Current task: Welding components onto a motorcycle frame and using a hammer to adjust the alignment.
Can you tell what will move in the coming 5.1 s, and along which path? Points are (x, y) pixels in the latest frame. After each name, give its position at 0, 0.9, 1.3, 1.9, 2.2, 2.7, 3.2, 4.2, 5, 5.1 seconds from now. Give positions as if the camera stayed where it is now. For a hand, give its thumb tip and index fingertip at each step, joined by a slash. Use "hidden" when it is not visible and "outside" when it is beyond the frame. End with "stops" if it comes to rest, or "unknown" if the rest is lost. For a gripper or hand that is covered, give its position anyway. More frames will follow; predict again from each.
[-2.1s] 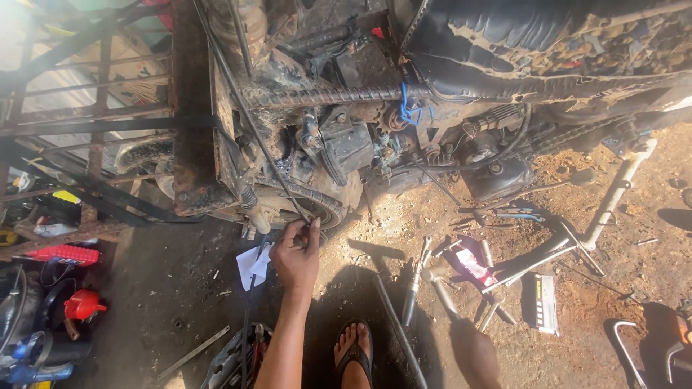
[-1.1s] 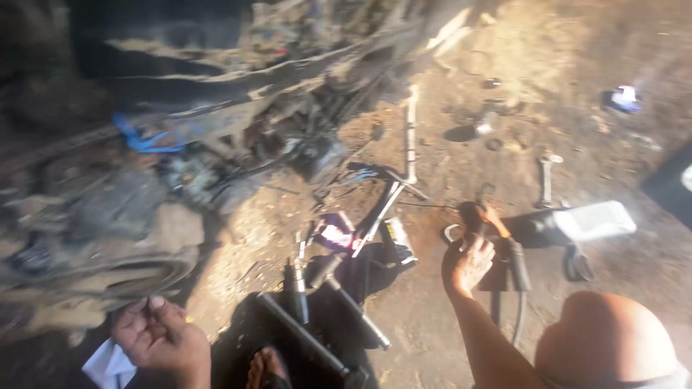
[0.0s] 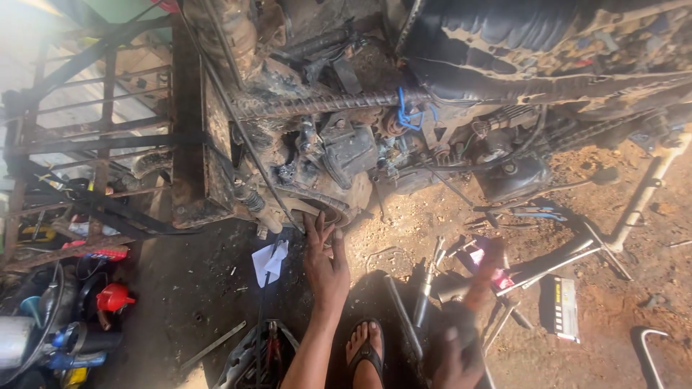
orange welding electrode holder: (480, 284) (352, 258) (353, 254) (353, 259) stops
left hand: (337, 232)/(304, 212) (349, 297)/(353, 277) (350, 296)/(353, 278) (350, 297)/(352, 276) (351, 300)/(350, 279) (348, 302)/(349, 281) (349, 303)/(348, 280) (353, 302)/(354, 282) stops
right hand: (456, 327)/(460, 313) (341, 316)/(359, 289) (339, 314)/(358, 288) (341, 315)/(359, 288) (340, 315)/(361, 293) (340, 316)/(358, 291) stops

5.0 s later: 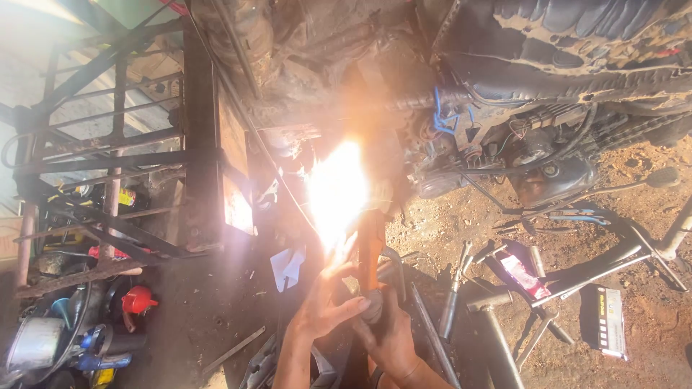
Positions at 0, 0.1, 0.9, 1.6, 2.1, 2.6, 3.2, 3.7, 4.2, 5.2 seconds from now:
left hand: (366, 307)/(370, 282) (366, 305)/(369, 280) (366, 303)/(370, 276) (367, 302)/(364, 278) (367, 303)/(367, 279) (368, 303)/(370, 272) (365, 300)/(364, 278) (369, 304)/(369, 281) (369, 306)/(373, 275) (369, 297)/(371, 263)

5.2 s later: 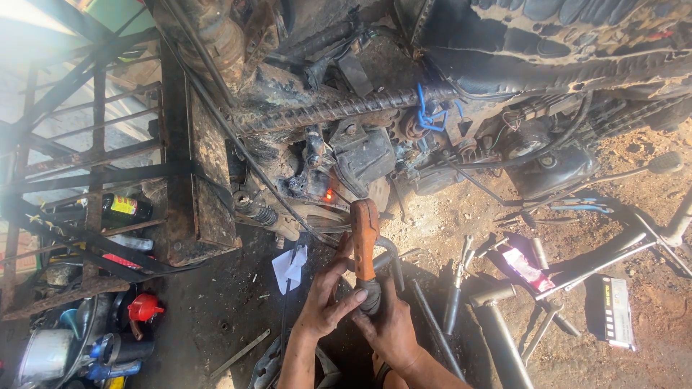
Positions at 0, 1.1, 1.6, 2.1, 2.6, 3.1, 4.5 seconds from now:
orange welding electrode holder: (364, 253) (367, 255) (412, 283) (472, 261) (489, 253) (486, 251) (588, 254)
left hand: (364, 295)/(366, 261) (364, 294)/(366, 270) (367, 278)/(368, 275) (383, 229)/(372, 217) (363, 201)/(352, 197) (359, 196)/(357, 197) (455, 325)/(456, 321)
right hand: (353, 308)/(373, 281) (353, 309)/(372, 285) (382, 327)/(406, 302) (428, 298)/(450, 286) (442, 292)/(465, 277) (439, 290)/(466, 275) (517, 281)/(539, 273)

